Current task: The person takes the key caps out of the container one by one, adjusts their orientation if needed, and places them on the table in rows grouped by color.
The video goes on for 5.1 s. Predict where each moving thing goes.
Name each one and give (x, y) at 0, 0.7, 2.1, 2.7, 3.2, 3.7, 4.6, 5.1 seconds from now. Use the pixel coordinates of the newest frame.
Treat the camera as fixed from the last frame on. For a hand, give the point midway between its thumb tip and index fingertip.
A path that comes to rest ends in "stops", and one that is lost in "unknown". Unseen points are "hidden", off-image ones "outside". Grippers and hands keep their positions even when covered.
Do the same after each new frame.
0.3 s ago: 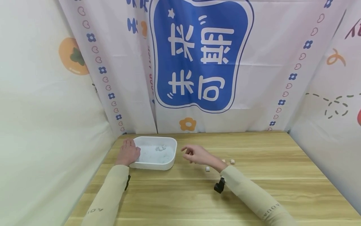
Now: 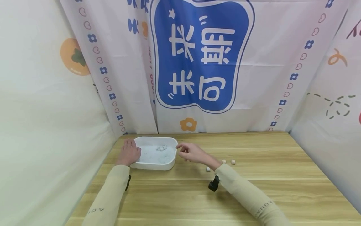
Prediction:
right hand: (172, 151) (158, 149) (151, 148) (152, 147) (153, 149) (153, 151) (155, 152) (151, 150)

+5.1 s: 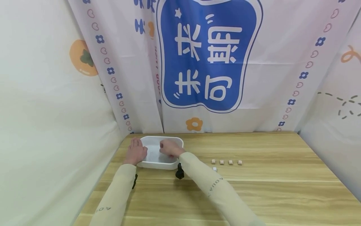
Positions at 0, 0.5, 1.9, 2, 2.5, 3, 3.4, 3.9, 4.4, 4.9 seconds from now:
white key cap: hidden (164, 145) hidden hidden hidden (216, 151) (220, 155) (221, 162) (222, 167) (222, 168)
right hand: (157, 150) (157, 147) (187, 144) (189, 144) (199, 146) (208, 153) (212, 157) (214, 164) (215, 168) (215, 168)

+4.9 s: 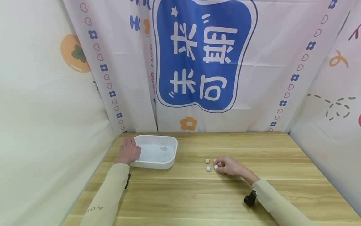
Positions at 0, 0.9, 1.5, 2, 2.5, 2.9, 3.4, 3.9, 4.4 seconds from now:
right hand: (209, 168) (210, 166) (198, 158) (182, 154) (173, 149) (164, 147) (159, 144) stops

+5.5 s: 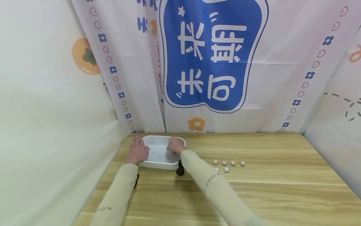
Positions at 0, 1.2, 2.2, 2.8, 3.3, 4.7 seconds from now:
white key cap: hidden hidden (169, 144) (185, 144) hidden (225, 152)
right hand: (166, 149) (165, 152) (163, 145) (172, 144) (183, 144) (216, 153)

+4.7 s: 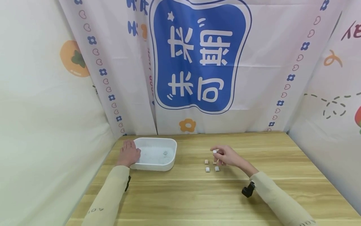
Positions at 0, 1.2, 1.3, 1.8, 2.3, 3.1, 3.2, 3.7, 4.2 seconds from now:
white key cap: (215, 151) (223, 166) stops
right hand: (206, 152) (215, 167) (216, 167) (216, 168) (214, 162) (193, 156) (190, 156) (179, 153) (169, 151)

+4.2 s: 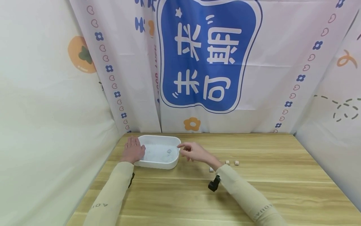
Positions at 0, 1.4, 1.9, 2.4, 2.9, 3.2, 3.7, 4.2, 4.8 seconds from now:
white key cap: (169, 151) hidden hidden hidden hidden hidden hidden hidden (167, 140)
right hand: (173, 150) (158, 146) (162, 150) (163, 149) (163, 149) (163, 149) (160, 149) (159, 147) (161, 143)

